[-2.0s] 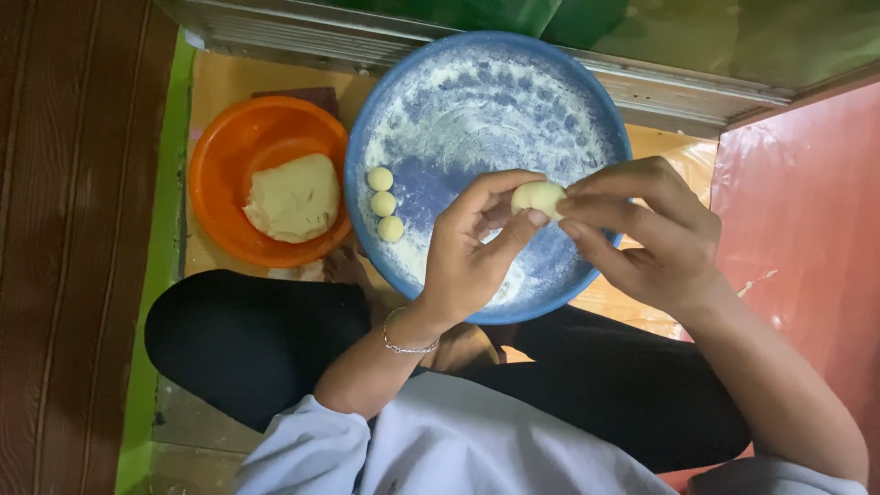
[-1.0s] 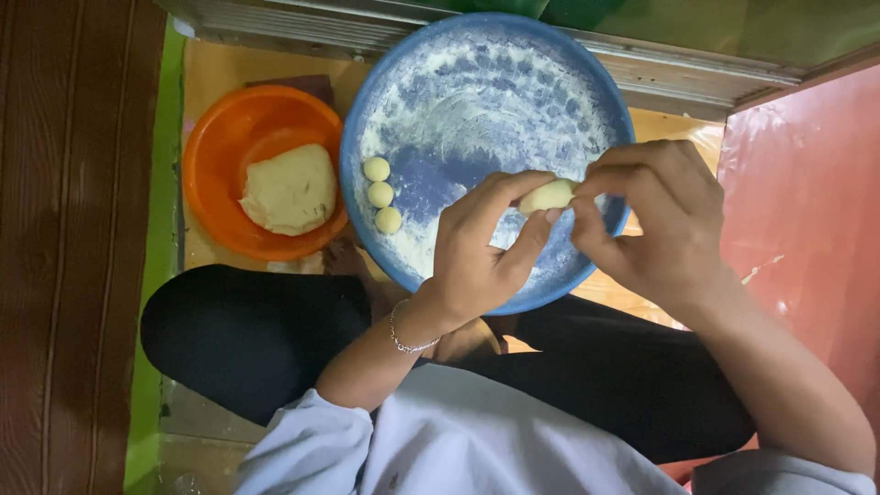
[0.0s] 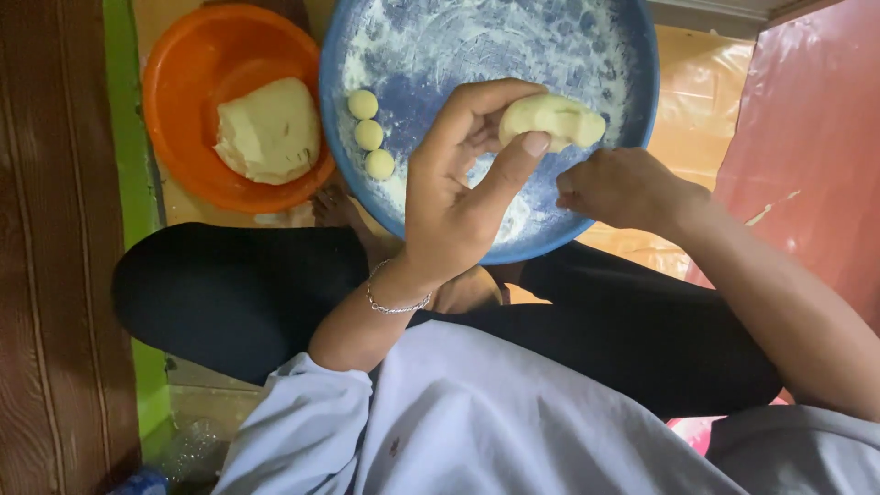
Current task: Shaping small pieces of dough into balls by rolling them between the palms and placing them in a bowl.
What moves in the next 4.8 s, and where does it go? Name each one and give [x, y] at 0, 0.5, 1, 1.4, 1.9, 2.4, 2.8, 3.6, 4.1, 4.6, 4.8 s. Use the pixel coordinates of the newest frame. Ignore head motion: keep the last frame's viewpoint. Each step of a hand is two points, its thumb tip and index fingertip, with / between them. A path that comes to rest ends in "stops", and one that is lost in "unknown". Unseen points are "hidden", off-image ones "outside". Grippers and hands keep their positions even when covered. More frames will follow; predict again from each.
small piece of pale yellow dough: [551, 122] [560, 122] [556, 121] [544, 118] [537, 118] [556, 112] [557, 117] [575, 130] [567, 135] [555, 135] [563, 125]
left hand: [543, 151]/[539, 97] [545, 148]/[547, 109] [542, 146]/[548, 95] [541, 150]/[543, 91] [526, 138]/[499, 65] [557, 146]/[554, 84] [544, 173]/[550, 90] [569, 168]/[560, 113] [545, 182]/[553, 108] [540, 157]/[548, 83] [558, 180]/[553, 102]
right hand: [569, 196]/[581, 199] [561, 139]/[559, 97] [562, 134]/[573, 98] [556, 140]/[579, 65] [565, 150]/[565, 126] [576, 128]/[585, 105] [576, 137]/[593, 91] [583, 142]/[609, 106] [571, 159]/[604, 101] [572, 162]/[577, 151] [578, 148]/[606, 96]

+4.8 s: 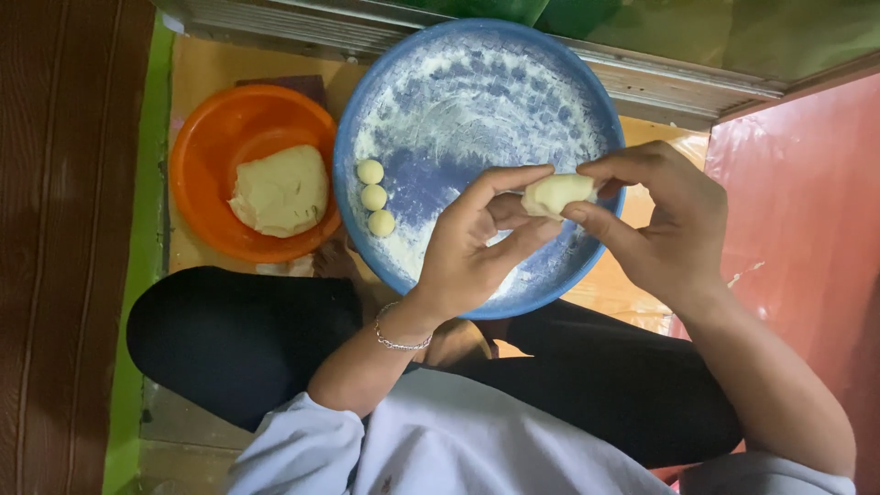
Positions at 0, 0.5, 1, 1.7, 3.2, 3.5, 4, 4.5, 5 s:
left hand: [553, 239]/[548, 176] [538, 222]/[543, 160] [546, 220]/[542, 190] [554, 228]/[544, 187] [538, 218]/[538, 161] [544, 229]/[536, 180] [536, 224]/[535, 164] [532, 213]/[546, 181] [539, 215]/[541, 171]
right hand: [570, 212]/[592, 172] [569, 218]/[567, 205] [568, 219]/[559, 197] [573, 220]/[573, 200] [569, 225]/[565, 209] [565, 205]/[570, 169] [560, 220]/[562, 206] [557, 223]/[547, 184] [560, 203]/[565, 173]

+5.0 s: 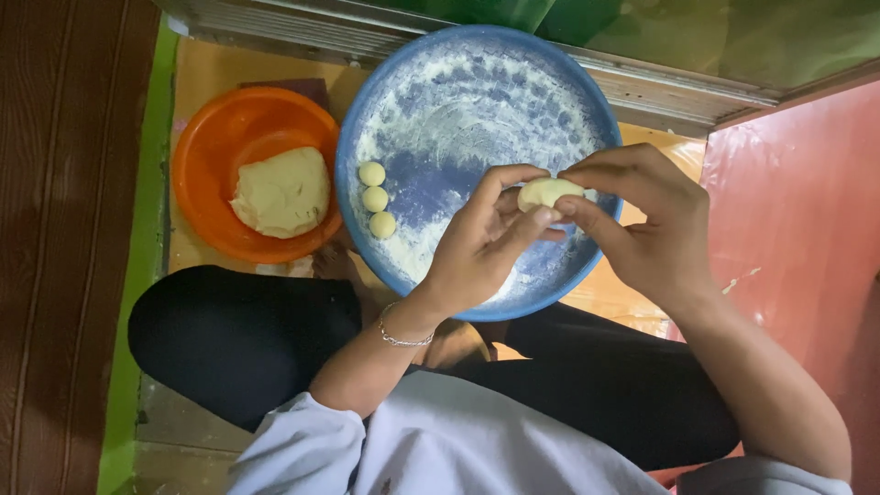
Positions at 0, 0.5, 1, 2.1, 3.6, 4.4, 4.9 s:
left hand: [544, 220]/[546, 177] [527, 217]/[538, 171] [532, 206]/[536, 174] [542, 231]/[543, 196] [548, 231]/[548, 171] [546, 226]/[536, 196] [545, 234]/[545, 186]
right hand: [564, 209]/[569, 180] [551, 220]/[556, 192] [553, 238]/[554, 198] [570, 220]/[592, 178] [570, 218]/[585, 189] [577, 214]/[574, 192] [572, 219]/[576, 188]

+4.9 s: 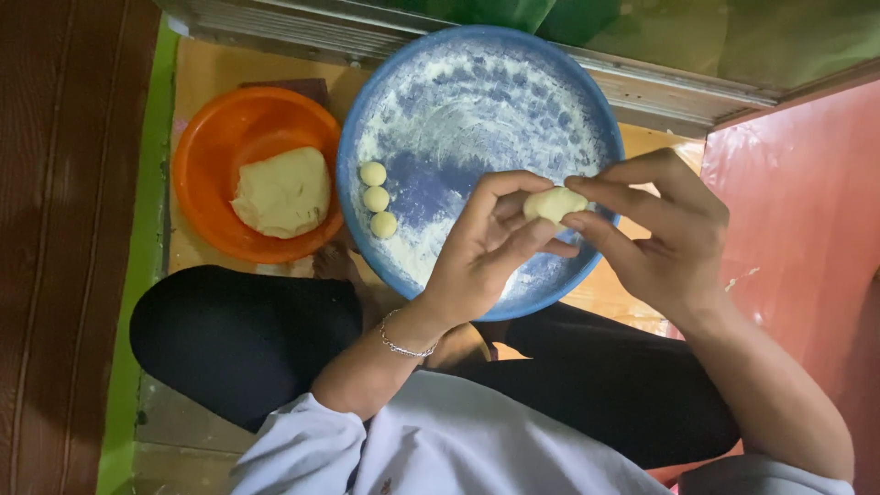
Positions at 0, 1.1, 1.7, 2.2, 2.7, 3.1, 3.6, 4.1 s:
left hand: [546, 233]/[546, 185] [537, 231]/[548, 170] [538, 228]/[535, 162] [550, 237]/[552, 196] [552, 240]/[557, 182] [537, 221]/[551, 188] [542, 233]/[536, 202] [553, 240]/[539, 206]
right hand: [572, 218]/[577, 187] [560, 233]/[565, 222] [558, 233]/[560, 218] [566, 222]/[564, 198] [575, 217]/[582, 180] [558, 232]/[551, 217] [569, 253]/[557, 216] [568, 222]/[558, 217]

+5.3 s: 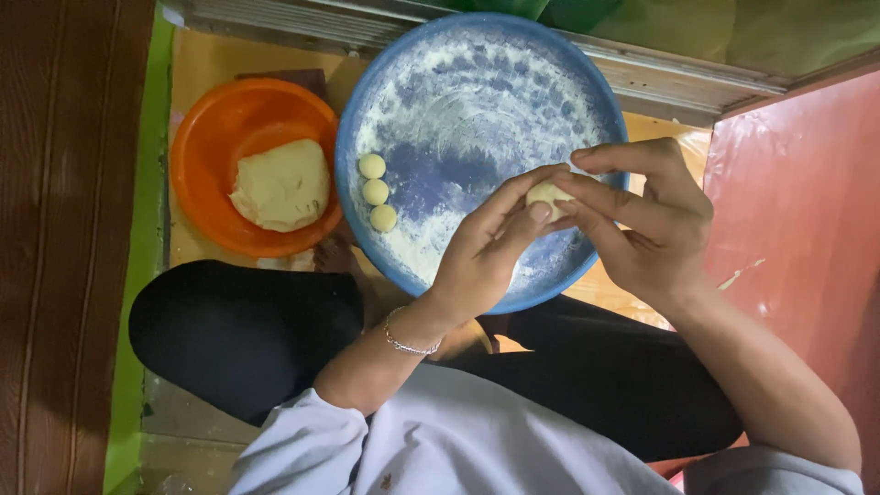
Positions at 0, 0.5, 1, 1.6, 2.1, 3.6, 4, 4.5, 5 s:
left hand: [542, 211]/[564, 173] [534, 220]/[536, 148] [523, 221]/[565, 183] [543, 220]/[553, 175] [554, 223]/[563, 181] [542, 218]/[551, 181] [530, 219]/[528, 190] [530, 219]/[550, 174] [544, 223]/[552, 175]
right hand: [566, 202]/[558, 183] [560, 210]/[561, 176] [557, 221]/[563, 216] [566, 246]/[558, 207] [572, 210]/[586, 186] [565, 220]/[558, 206] [555, 214]/[571, 157] [551, 217]/[551, 206] [555, 232]/[548, 204]

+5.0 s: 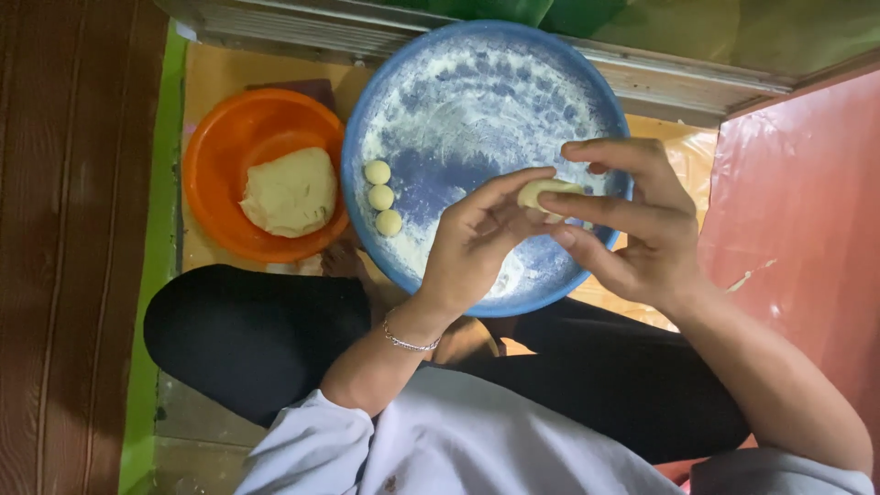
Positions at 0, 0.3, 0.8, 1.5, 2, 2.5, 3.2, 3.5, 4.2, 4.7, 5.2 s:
right hand: [554, 232]/[546, 204] [554, 226]/[566, 175] [548, 219]/[567, 159] [551, 219]/[551, 168] [554, 223]/[544, 206] [553, 235]/[543, 210] [557, 238]/[543, 213] [554, 218]/[554, 174] [555, 214]/[549, 182] [543, 231]/[568, 157] [547, 228]/[538, 205]

